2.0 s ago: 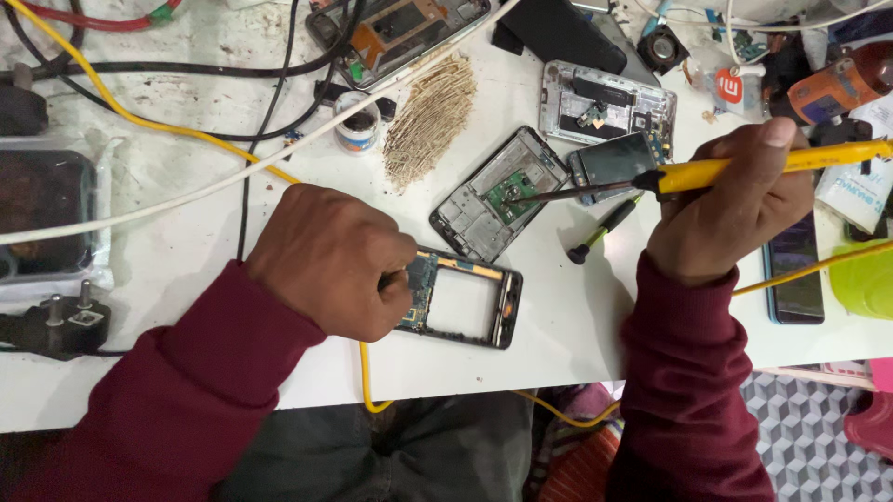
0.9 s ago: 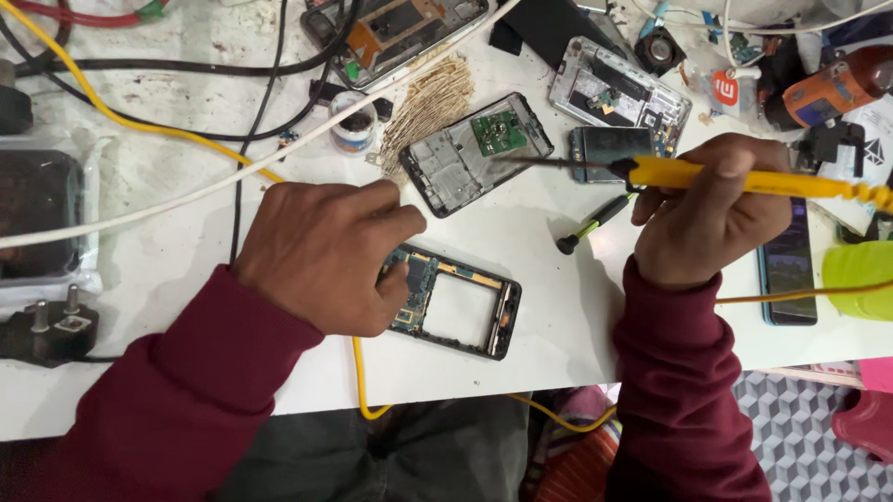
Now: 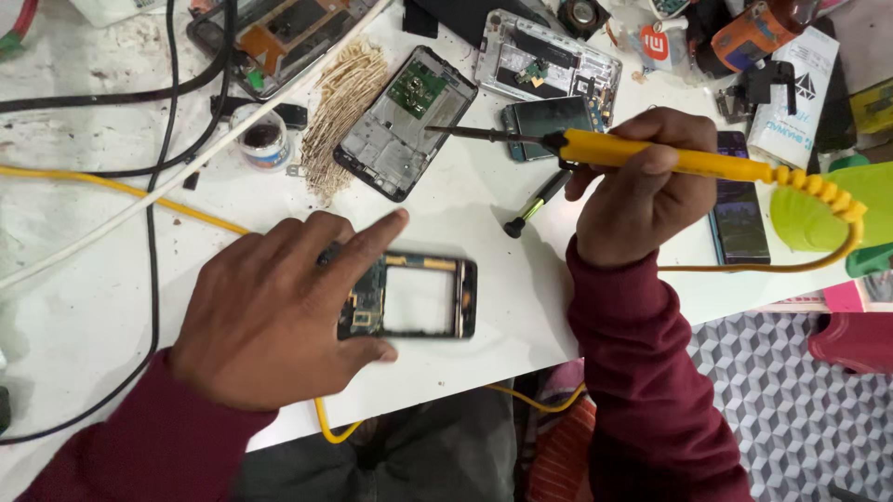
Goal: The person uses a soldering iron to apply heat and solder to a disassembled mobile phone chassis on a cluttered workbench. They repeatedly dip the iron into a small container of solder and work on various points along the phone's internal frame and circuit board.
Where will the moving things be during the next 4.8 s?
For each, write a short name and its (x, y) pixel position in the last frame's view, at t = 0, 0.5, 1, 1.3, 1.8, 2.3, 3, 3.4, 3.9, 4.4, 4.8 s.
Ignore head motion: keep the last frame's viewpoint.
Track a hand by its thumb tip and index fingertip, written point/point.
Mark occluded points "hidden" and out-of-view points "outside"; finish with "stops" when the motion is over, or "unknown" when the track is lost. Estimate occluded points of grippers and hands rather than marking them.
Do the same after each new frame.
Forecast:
yellow soldering iron: (628, 153) (641, 183) (552, 351) (439, 426) (424, 423) (380, 424) (287, 368) (291, 357) (361, 380) (374, 397) (650, 268)
black phone frame with blue circuit board: (398, 294) (400, 266) stops
left hand: (392, 359)/(395, 212) (375, 271)/(356, 216) (455, 401)/(453, 398) (438, 454)/(418, 447) (426, 438)/(411, 420) (414, 414)/(376, 413) (312, 360)/(261, 345) (307, 362)/(264, 345) (386, 391)/(375, 380) (391, 424)/(377, 415) (358, 333)/(330, 246)
right hand: (661, 164)/(631, 136) (669, 215)/(650, 163) (523, 438)/(572, 346) (434, 457)/(452, 445) (435, 479)/(451, 442) (513, 498)/(510, 449) (754, 251)/(782, 240) (736, 199)/(797, 169) (414, 389)/(431, 366) (354, 384)/(391, 370) (610, 268)/(634, 248)

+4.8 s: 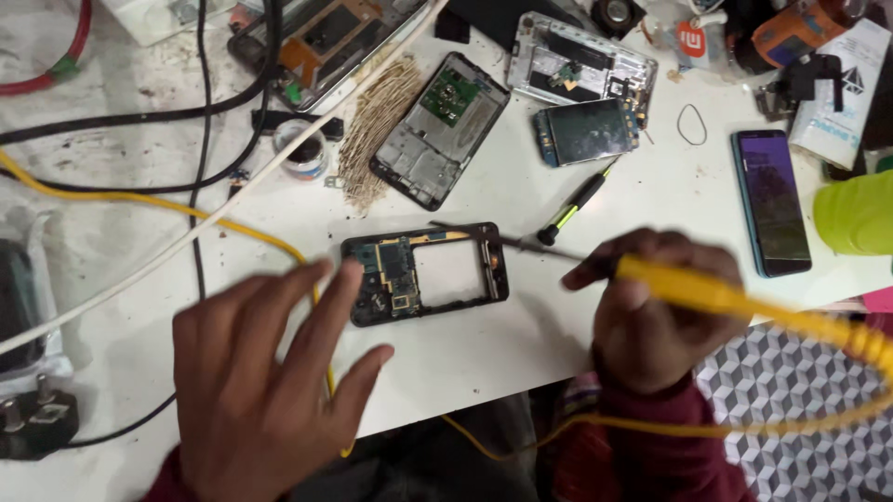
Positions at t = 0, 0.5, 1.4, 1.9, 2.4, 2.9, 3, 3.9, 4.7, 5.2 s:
yellow soldering iron: (670, 283) (580, 108) (580, 134) (536, 233) (530, 222) (565, 171) (574, 159) (542, 192) (636, 133) (617, 163)
small round solder paste container: (300, 149) (300, 149) (304, 172) (324, 184) (327, 182) (318, 181) (314, 179) (326, 193) (304, 184) (307, 188)
left hand: (374, 348)/(344, 267) (391, 332)/(352, 250) (310, 179)/(292, 141) (308, 197)/(311, 144) (310, 187)/(311, 146) (317, 203)/(307, 127) (316, 202)/(305, 130) (305, 206)/(318, 144) (329, 220)/(304, 139) (276, 225)/(282, 125)
right hand: (628, 282)/(653, 261) (566, 100)/(536, 94) (572, 134)/(544, 121) (473, 221)/(488, 203) (472, 207)/(478, 194) (536, 166)/(523, 141) (557, 158)/(538, 133) (504, 183)/(494, 167) (640, 137)/(623, 129) (575, 149)/(603, 160)

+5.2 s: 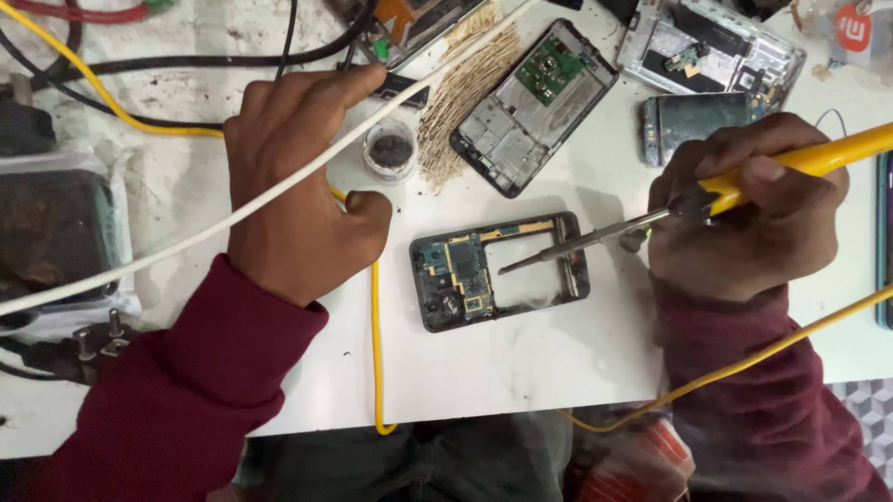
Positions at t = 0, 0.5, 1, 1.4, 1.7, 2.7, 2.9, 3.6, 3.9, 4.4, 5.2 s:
yellow soldering iron: (760, 177) (709, 178) (681, 176) (683, 173) (683, 178) (694, 185) (695, 189) (687, 215) (671, 213) (691, 222) (694, 222)
black phone frame with blue circuit board: (500, 271) (500, 271) (500, 271) (486, 257) stops
left hand: (351, 188)/(373, 82) (335, 197)/(323, 138) (351, 229)/(339, 227) (370, 243)/(359, 233) (386, 247)/(361, 244) (383, 251)/(376, 244) (383, 250)/(373, 242) (381, 249)/(371, 244) (382, 253)/(373, 246) (382, 255)/(382, 241) (385, 252)/(386, 235)
right hand: (705, 150)/(743, 171) (640, 188)/(695, 166) (628, 172)/(669, 147) (646, 170)/(680, 145) (678, 175)/(687, 152) (718, 176)/(689, 176) (719, 187)/(686, 172) (649, 243)/(659, 195) (645, 227)/(644, 186) (682, 224)/(670, 193) (689, 224)/(681, 200)

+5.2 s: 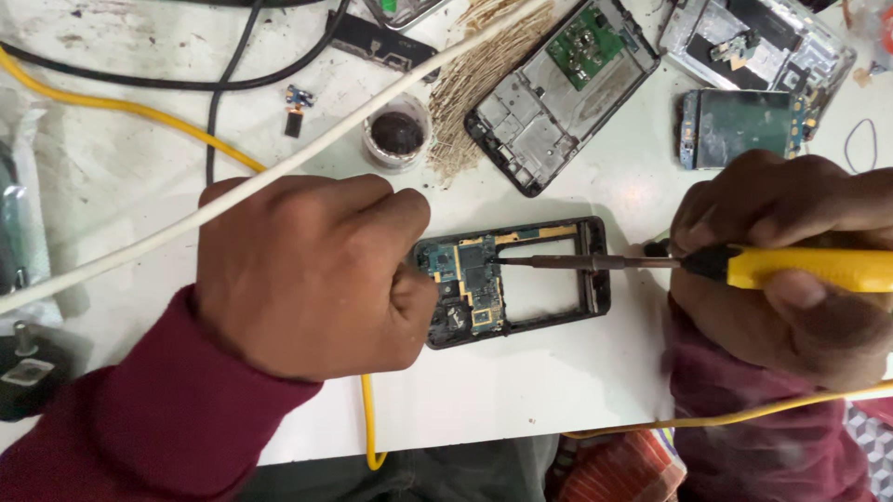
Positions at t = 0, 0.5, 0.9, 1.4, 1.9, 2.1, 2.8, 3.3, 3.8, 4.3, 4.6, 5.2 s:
yellow soldering iron: (790, 268) (795, 261) (787, 263) (789, 266) (779, 241) (770, 253) (772, 266) (772, 264) (783, 255) (773, 266) (776, 276) (771, 276)
left hand: (387, 266)/(389, 244) (400, 265)/(391, 260) (403, 265)/(389, 262) (401, 257)/(387, 257) (409, 259)/(394, 252) (407, 256)/(395, 249) (401, 259)/(388, 252) (398, 262)/(389, 260) (406, 265)/(398, 256) (422, 253)/(412, 243) (424, 263)/(411, 250) (418, 262)/(413, 251)
right hand: (783, 270)/(773, 238) (790, 266)/(782, 230) (785, 264)/(777, 237) (799, 269)/(781, 231) (787, 226)/(785, 249) (784, 238)/(778, 244) (846, 248)/(782, 232) (847, 255)/(773, 238) (858, 243)/(788, 210) (806, 274)/(756, 235) (809, 274)/(772, 236) (759, 282)/(755, 247)

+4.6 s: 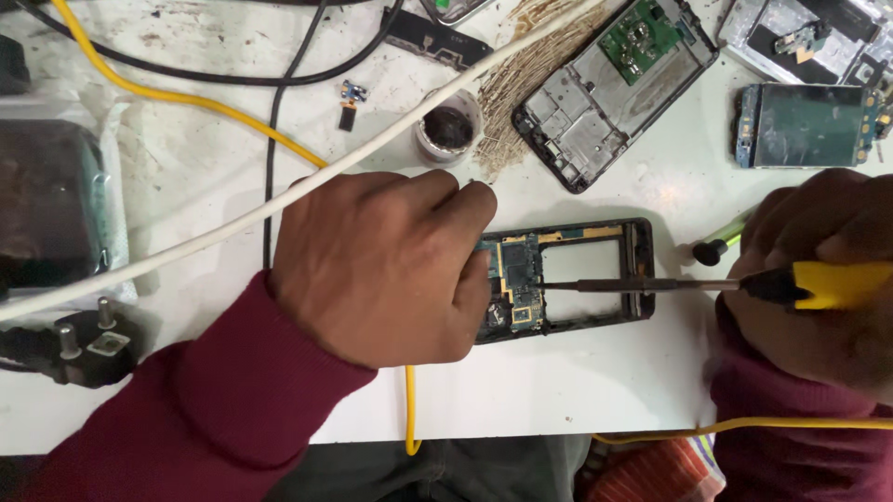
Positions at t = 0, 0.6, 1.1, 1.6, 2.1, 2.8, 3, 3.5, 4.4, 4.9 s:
yellow soldering iron: (832, 284) (826, 285) (844, 310) outside outside outside outside outside outside outside
black phone frame with blue circuit board: (555, 280) (557, 284) (567, 280) (628, 208) (625, 234) (623, 261) (620, 260) (621, 258) (610, 262) (608, 262)
left hand: (463, 255)/(451, 241) (457, 253)/(453, 243) (481, 214)/(483, 210) (530, 230)/(552, 158) (526, 215)/(552, 145) (520, 231)/(550, 177) (520, 233)/(549, 176) (517, 230)/(548, 176) (516, 234)/(542, 175) (513, 235)/(539, 175)
right hand: (870, 284)/(829, 243) (812, 291)/(809, 254) (815, 325)/(830, 268) outside outside outside outside outside outside outside

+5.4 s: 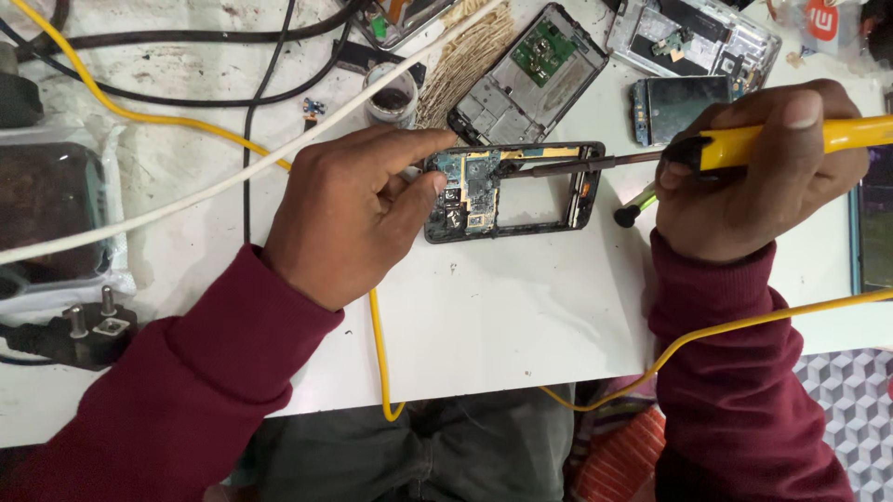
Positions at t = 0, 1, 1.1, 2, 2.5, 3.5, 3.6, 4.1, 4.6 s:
yellow soldering iron: (746, 145) (744, 129) (752, 125) (781, 136) (785, 153) (775, 153) (761, 158) (778, 158) (783, 158)
black phone frame with blue circuit board: (511, 192) (514, 190) (513, 188) (498, 172) (500, 180) stops
left hand: (440, 183)/(451, 135) (443, 179)/(454, 130) (441, 177)/(451, 130) (423, 162)/(431, 114) (418, 163)/(431, 124) (426, 159)/(441, 115) (426, 167)/(436, 126) (428, 160)/(439, 118) (425, 158)/(436, 117)
right hand: (807, 113)/(731, 141) (807, 94)/(731, 140) (809, 97)/(731, 140) (830, 114)/(740, 128) (844, 140)/(743, 132) (845, 141)/(760, 129) (831, 138)/(757, 128) (864, 160)/(762, 134) (887, 162)/(756, 143)

